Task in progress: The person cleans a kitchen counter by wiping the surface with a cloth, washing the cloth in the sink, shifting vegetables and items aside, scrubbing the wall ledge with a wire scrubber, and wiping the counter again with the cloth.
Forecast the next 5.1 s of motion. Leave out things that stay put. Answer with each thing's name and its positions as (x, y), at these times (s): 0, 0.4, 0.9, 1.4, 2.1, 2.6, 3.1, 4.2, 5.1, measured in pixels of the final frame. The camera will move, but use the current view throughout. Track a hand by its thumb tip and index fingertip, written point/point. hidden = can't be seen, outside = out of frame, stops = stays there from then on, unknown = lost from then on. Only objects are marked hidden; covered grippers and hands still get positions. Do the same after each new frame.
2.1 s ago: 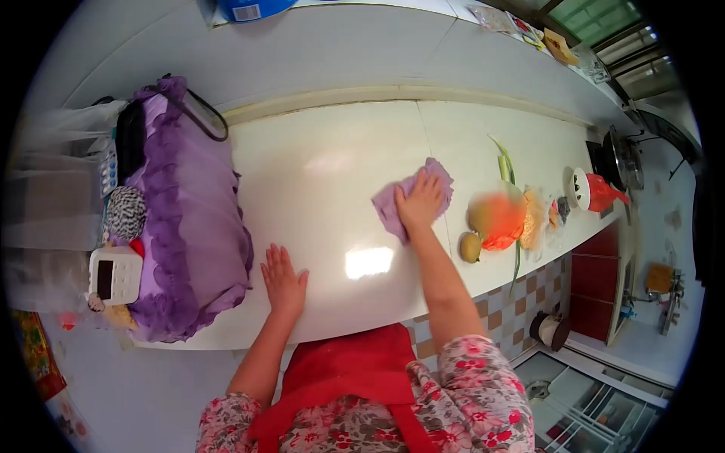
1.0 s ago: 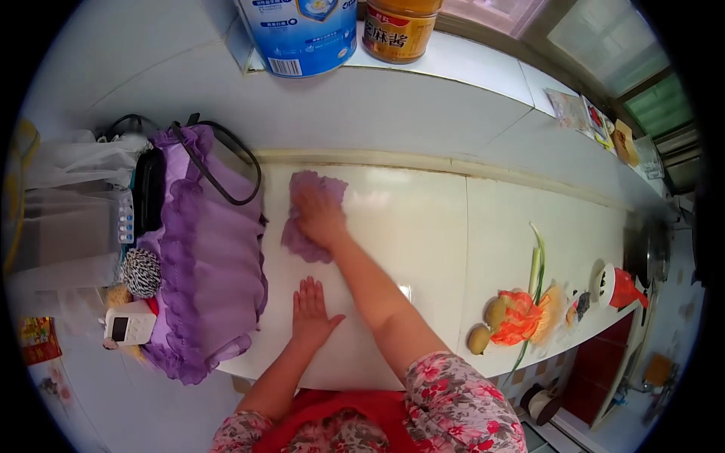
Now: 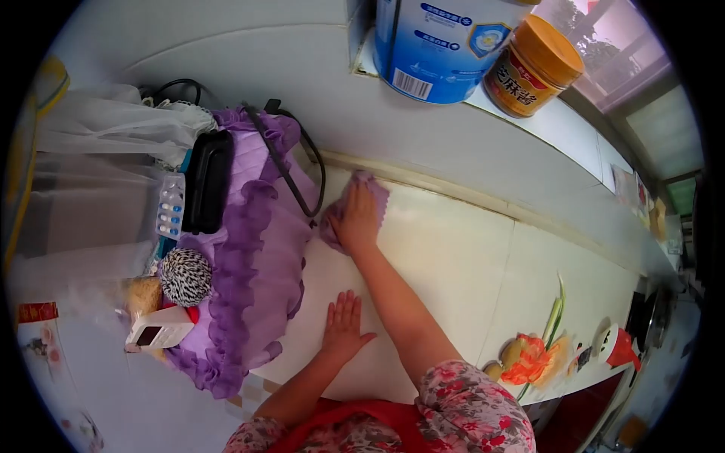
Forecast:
purple cleaning cloth: (356, 211) (334, 201) (426, 248) (430, 185) (451, 175) (509, 164) (585, 196) (528, 210) (521, 211)
left hand: (374, 335)/(355, 298) (375, 334)/(356, 298) (377, 334)/(355, 296) (375, 332)/(357, 295) (418, 195)/(413, 162) (400, 188)/(400, 165) (414, 207)/(418, 189) (403, 239)/(409, 230) (377, 245)/(383, 240)
right hand: (331, 213)/(348, 188) (321, 197)/(322, 175) (425, 238)/(430, 221) (424, 191)/(421, 179) (447, 176)/(454, 164) (496, 167)/(502, 149) (562, 181)/(581, 176) (538, 216)/(533, 208) (521, 222)/(525, 215)

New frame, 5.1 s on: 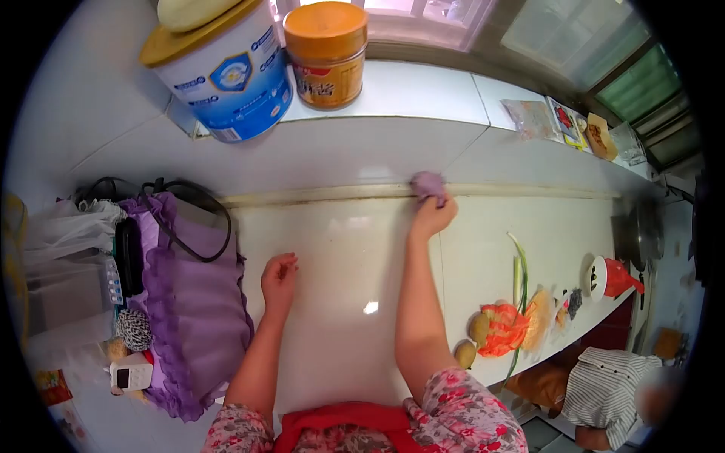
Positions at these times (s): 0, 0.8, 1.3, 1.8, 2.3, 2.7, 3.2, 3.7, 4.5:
purple cleaning cloth: (428, 187) (384, 208) (368, 200) (340, 202) (247, 215) (326, 285) (299, 298) (409, 222) (328, 227)
left hand: (291, 266)/(294, 261) (291, 281)/(294, 275) (298, 297)/(297, 281) (298, 300)/(296, 282) (296, 300)/(293, 280) (292, 301)/(290, 284) (279, 319)/(276, 305) (289, 345)/(288, 332) (289, 360)/(282, 346)
right hand: (432, 198)/(434, 189) (369, 214)/(380, 199) (379, 203)/(375, 194) (345, 208)/(336, 199) (247, 232)/(241, 225) (335, 289)/(325, 284) (306, 306)/(294, 296) (410, 227)/(407, 219) (325, 241)/(327, 221)

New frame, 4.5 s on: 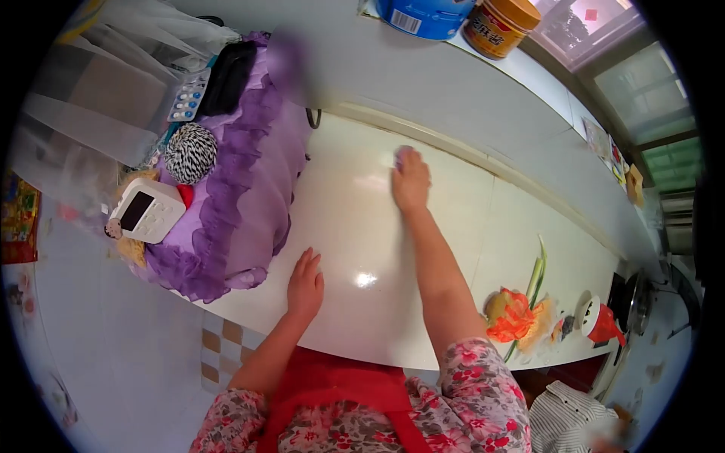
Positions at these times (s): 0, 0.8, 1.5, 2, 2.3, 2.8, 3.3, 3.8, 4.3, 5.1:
purple cleaning cloth: (404, 159) (312, 162) (462, 186) (379, 286) (489, 232) (452, 280) (426, 320) (358, 314) (405, 324) (409, 266)
left hand: (319, 275)/(318, 257) (294, 281)/(292, 263) (327, 279)/(331, 264) (335, 282)/(339, 264) (342, 290)/(343, 268) (343, 306)/(345, 285) (324, 317)/(331, 298) (310, 321)/(317, 304) (331, 328)/(340, 317) (285, 266)/(279, 241)
right hand: (396, 170)/(407, 153) (299, 193)/(297, 184) (465, 189)/(463, 174) (399, 279)/(395, 266) (480, 242)/(481, 227) (449, 285)/(441, 279) (422, 328)/(427, 314) (361, 324)/(364, 311) (411, 331)/(419, 316) (408, 269)/(408, 255)

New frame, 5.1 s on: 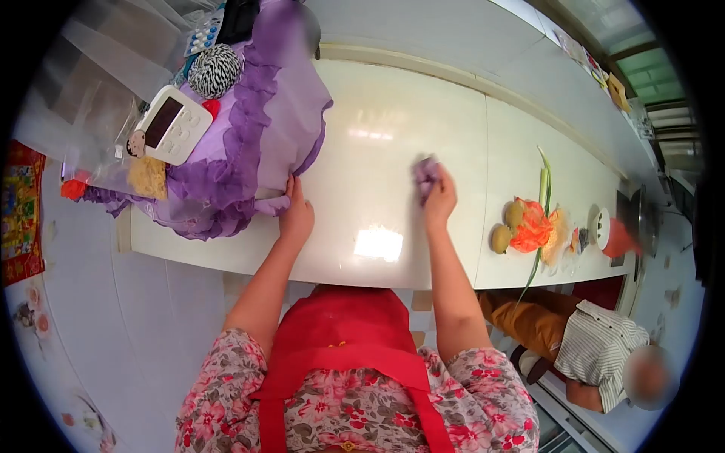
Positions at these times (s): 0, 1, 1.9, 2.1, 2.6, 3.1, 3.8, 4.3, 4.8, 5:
purple cleaning cloth: (426, 177) (395, 178) (379, 241) (420, 257) (377, 255) (182, 251) (180, 232) (202, 242) (134, 214) (136, 211)
left hand: (305, 201)/(294, 178) (311, 227)/(310, 204) (319, 262)/(322, 241) (312, 269)/(315, 248) (285, 272)/(287, 251) (175, 256)/(173, 244) (196, 241)/(187, 222) (216, 255)/(213, 236) (145, 219)/(135, 207) (146, 213)/(143, 206)
right hand: (426, 179)/(423, 166) (383, 194)/(379, 177) (382, 252)/(386, 237) (417, 260)/(422, 248) (381, 250)/(382, 235) (199, 261)/(204, 237) (274, 253)/(272, 237) (265, 260)/(257, 243) (213, 254)/(203, 237) (204, 246)/(196, 228)

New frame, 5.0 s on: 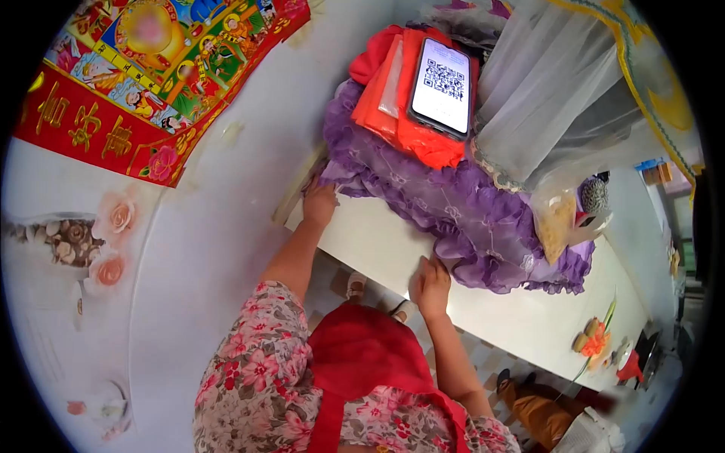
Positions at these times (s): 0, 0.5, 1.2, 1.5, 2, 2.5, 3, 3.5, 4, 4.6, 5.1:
purple cleaning cloth: (319, 187) (371, 219) (320, 186) (301, 215) (330, 235) (412, 259) (430, 262) (488, 301) (502, 299) (450, 290) (351, 194)
left hand: (335, 199)/(333, 188) (376, 243)/(389, 228) (329, 207)/(335, 189) (311, 232)/(311, 205) (341, 251)/(343, 228) (415, 275)/(426, 261) (449, 273)/(450, 259) (490, 315)/(503, 300) (495, 299)/(497, 299) (408, 280)/(408, 268) (331, 258)/(332, 246)
right hand: (422, 278)/(427, 259) (425, 282)/(431, 264) (392, 259)/(391, 238) (385, 252)/(385, 230) (404, 265)/(406, 244) (468, 300)/(472, 288) (482, 324)/(486, 309) (505, 332)/(511, 318) (493, 309)/(501, 295) (441, 302)/(446, 284) (342, 209)/(347, 187)

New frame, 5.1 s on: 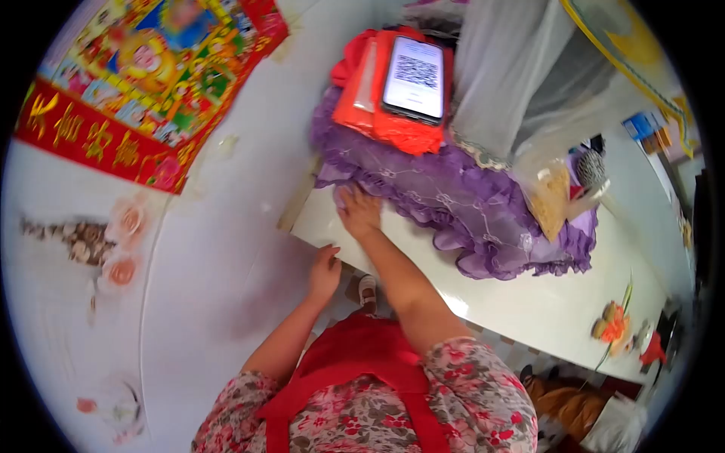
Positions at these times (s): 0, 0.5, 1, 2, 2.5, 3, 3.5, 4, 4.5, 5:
purple cleaning cloth: (351, 197) (425, 238) (494, 279) (479, 296) (420, 241) (337, 195) (393, 259) (447, 277) (377, 223) (432, 267)
left hand: (336, 260)/(336, 248) (358, 258)/(363, 249) (403, 267)/(411, 261) (426, 283)/(435, 272) (374, 268)/(381, 253) (329, 251)/(332, 236) (387, 280)/(383, 258) (440, 295)/(438, 273) (370, 238)/(367, 222) (424, 282)/(426, 262)
right hand: (344, 212)/(347, 190) (458, 243)/(467, 232) (474, 278)/(482, 263) (471, 302)/(478, 285) (414, 254)/(419, 234) (332, 209)/(329, 192) (381, 279)/(380, 257) (432, 291)/(437, 270) (369, 237)/(368, 217) (419, 282)/(423, 261)

